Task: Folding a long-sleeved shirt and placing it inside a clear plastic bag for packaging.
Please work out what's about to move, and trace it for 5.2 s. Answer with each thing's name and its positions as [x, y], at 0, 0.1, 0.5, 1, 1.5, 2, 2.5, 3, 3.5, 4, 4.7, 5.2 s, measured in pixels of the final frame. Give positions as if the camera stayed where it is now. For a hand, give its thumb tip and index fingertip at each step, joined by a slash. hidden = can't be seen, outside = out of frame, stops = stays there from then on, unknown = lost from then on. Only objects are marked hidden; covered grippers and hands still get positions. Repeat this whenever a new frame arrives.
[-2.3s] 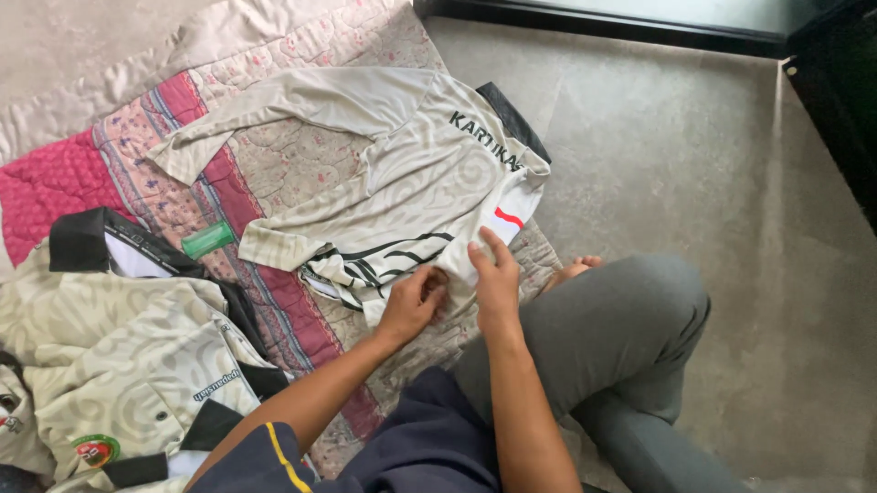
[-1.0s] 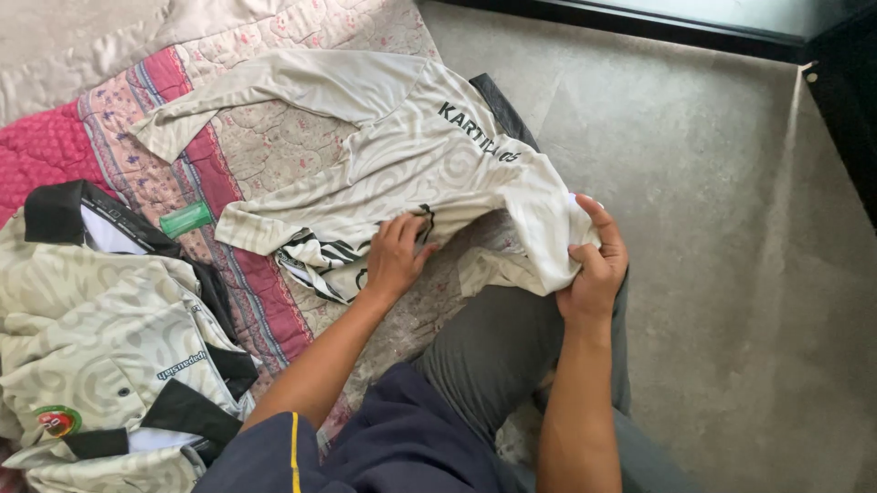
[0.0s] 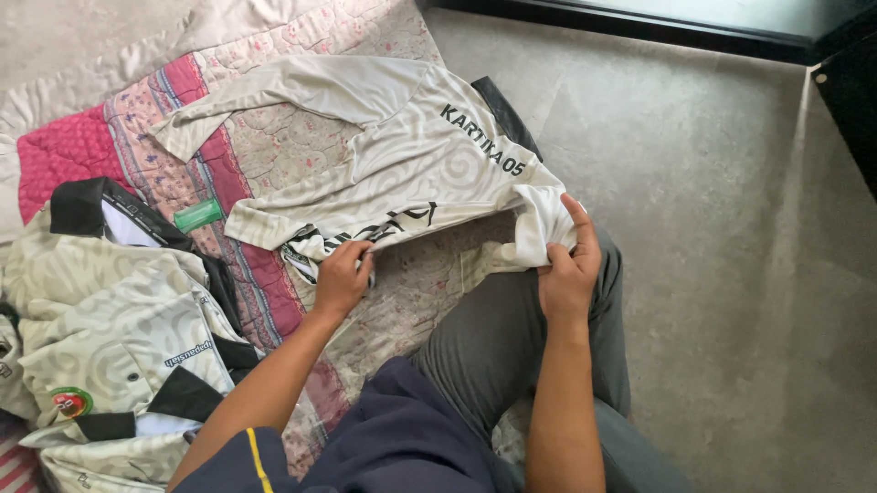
cream long-sleeved shirt printed KARTIKA 05: [411, 178] [411, 174] [411, 177] [445, 171] [640, 210] [743, 337] [736, 328] [734, 308] [740, 309] [754, 324] [760, 330] [775, 334]
left hand: [371, 254]/[375, 248] [353, 247]/[355, 236] [345, 301]/[353, 283] [370, 281]/[396, 263] [547, 220]/[566, 222] [637, 281]/[628, 281] [659, 310]/[689, 274] [695, 301]/[722, 257] [694, 295]/[725, 253] [714, 308]/[749, 258] [709, 297]/[769, 249] [641, 301]/[662, 289]
right hand: [549, 255]/[564, 207] [548, 254]/[563, 203] [557, 254]/[574, 200] [667, 221]/[678, 179] [839, 417]/[842, 379] outside [767, 425]/[795, 413] [786, 336]/[803, 318] [860, 371]/outside [706, 407]/[760, 391] [707, 392]/[789, 390] [737, 419]/[771, 403]

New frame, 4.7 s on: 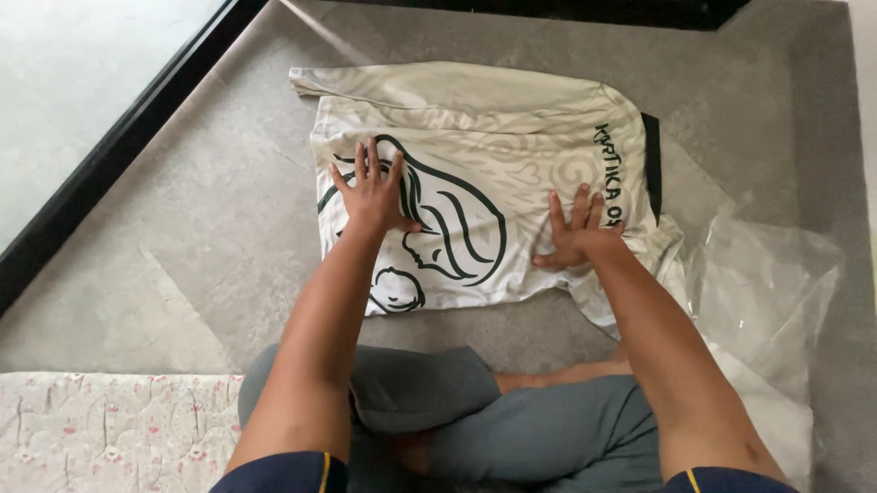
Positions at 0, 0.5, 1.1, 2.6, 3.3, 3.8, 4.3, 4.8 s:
cream long-sleeved shirt printed KARTIKA 05: [482, 194] [479, 200] [468, 208] [469, 226] [465, 222] [460, 202] [452, 217] [450, 221]
left hand: [420, 233]/[399, 153] [394, 298]/[396, 267] [371, 289]/[373, 283] [308, 291]/[309, 278] [268, 232]/[267, 236] [261, 228]/[255, 225] [283, 240]/[271, 243] [312, 278]/[304, 262]
right hand: [530, 259]/[554, 195] [540, 285]/[547, 235] [569, 325]/[583, 279] [630, 312]/[647, 285] [630, 359]/[664, 280] [664, 269]/[667, 249] [652, 297]/[671, 259] [637, 259]/[627, 244]

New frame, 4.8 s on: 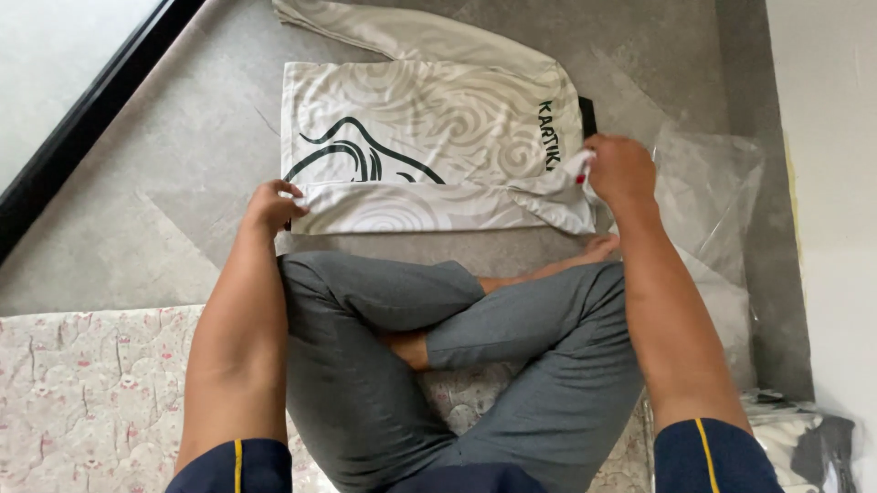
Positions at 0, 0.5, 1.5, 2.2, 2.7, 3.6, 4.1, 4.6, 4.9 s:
left hand: [308, 213]/[300, 198] [302, 205]/[298, 195] [305, 194]/[302, 190] [291, 219]/[287, 206] [309, 196]/[302, 189] [297, 177]/[288, 172] [295, 217]/[283, 206] [305, 232]/[295, 218] [303, 226]/[299, 219]
right hand: [594, 160]/[586, 149] [587, 193]/[608, 170] [581, 156]/[584, 138] [588, 203]/[589, 185] [572, 198]/[577, 181] [587, 163]/[592, 144] [595, 215]/[600, 199] [590, 214]/[596, 191] [588, 225]/[591, 206]

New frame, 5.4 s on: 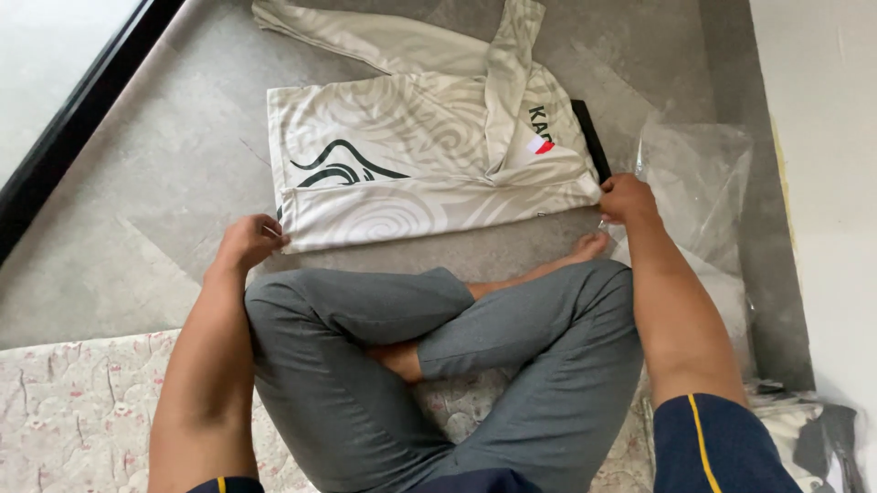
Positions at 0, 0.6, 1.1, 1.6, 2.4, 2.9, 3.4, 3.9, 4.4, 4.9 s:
cream long-sleeved shirt printed KARTIKA 05: [430, 155] [429, 155] [429, 152] [432, 157] [431, 154] [433, 158] [433, 154] [435, 152] [444, 144] [440, 143]
left hand: [288, 243]/[282, 236] [304, 198]/[295, 185] [307, 193]/[294, 181] [319, 235]/[309, 221] [304, 255]/[289, 234] [309, 223]/[272, 214] [307, 195]/[298, 181] [308, 190]/[291, 176] [437, 183]/[446, 144] [528, 143]/[537, 115]
right hand: [603, 206]/[598, 194] [563, 174]/[569, 159] [581, 152]/[597, 142] [580, 201]/[576, 200] [574, 196]/[573, 185] [565, 192]/[563, 184] [575, 172]/[601, 142] [591, 149]/[599, 146] [574, 171]/[574, 161] [569, 171]/[567, 158]

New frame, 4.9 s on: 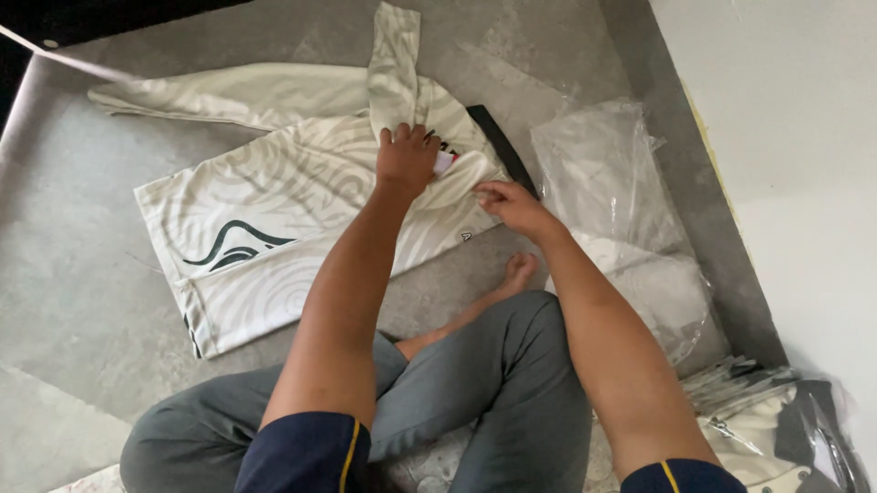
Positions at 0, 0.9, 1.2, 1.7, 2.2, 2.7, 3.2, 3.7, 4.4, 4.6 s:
cream long-sleeved shirt printed KARTIKA 05: [332, 205] [328, 214] [324, 223] [326, 219] [325, 223] [327, 228] [319, 234] stops
left hand: [433, 175]/[434, 144] [340, 242]/[338, 217] [325, 315]/[328, 279] [336, 285]/[341, 269] [255, 350]/[236, 356] [272, 344]/[257, 309] [263, 359]/[256, 333] [250, 323]/[247, 303] [242, 354]/[239, 331] [238, 347]/[236, 322]
right hand: [476, 204]/[471, 189] [484, 210]/[477, 188] [481, 207]/[480, 210] [485, 211]/[479, 211] [487, 210]/[480, 208] [447, 242]/[438, 229] [426, 267]/[423, 247] [368, 263]/[358, 253] [389, 269]/[387, 259] [380, 271]/[383, 258]

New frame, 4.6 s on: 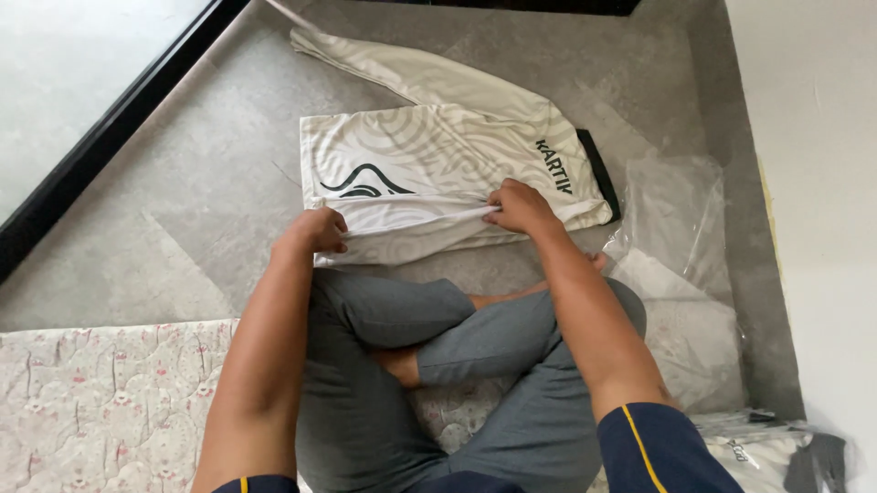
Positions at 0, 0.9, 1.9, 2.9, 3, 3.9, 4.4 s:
left hand: [344, 249]/[345, 231] [345, 214]/[337, 212] [341, 233]/[314, 228] [318, 220]/[307, 216] [318, 221]/[308, 218] [324, 240]/[293, 215] [317, 240]/[305, 228]
right hand: [488, 218]/[490, 210] [498, 186]/[497, 183] [509, 198]/[509, 197] [510, 181]/[515, 165] [514, 183]/[521, 168] [586, 229]/[583, 215] [582, 230]/[581, 217]

